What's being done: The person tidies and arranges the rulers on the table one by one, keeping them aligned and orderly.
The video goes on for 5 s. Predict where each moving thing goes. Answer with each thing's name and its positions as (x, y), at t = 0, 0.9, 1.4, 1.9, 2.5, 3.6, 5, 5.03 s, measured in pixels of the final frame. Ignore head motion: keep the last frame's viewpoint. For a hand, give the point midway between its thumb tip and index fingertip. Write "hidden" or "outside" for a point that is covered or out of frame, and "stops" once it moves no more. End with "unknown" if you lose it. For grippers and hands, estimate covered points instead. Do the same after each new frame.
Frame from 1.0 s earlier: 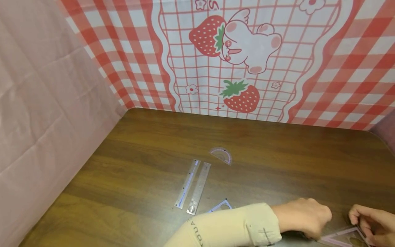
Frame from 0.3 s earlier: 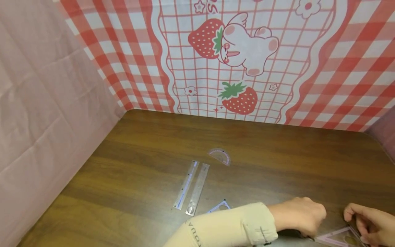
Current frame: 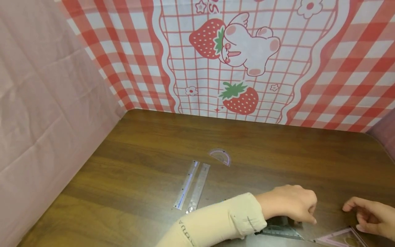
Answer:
right hand: (351, 217) (315, 176) (288, 162) (261, 154) (238, 151) (229, 156) (230, 152) (230, 153)

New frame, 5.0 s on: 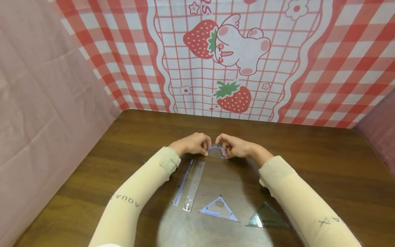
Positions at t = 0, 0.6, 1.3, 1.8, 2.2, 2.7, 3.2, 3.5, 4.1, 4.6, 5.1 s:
clear purple protractor: (216, 152) (217, 154) (224, 157) (231, 159) (235, 161) (241, 163) (249, 166) (254, 169) (264, 168) (277, 171) (290, 176)
left hand: (212, 152) (213, 154) (219, 157) (225, 160) (229, 161) (234, 163) (241, 168) (246, 169) (256, 170) (267, 172) (278, 177)
right hand: (225, 150) (227, 151) (234, 154) (240, 157) (244, 158) (249, 159) (257, 164) (262, 166) (273, 165) (288, 170) (302, 174)

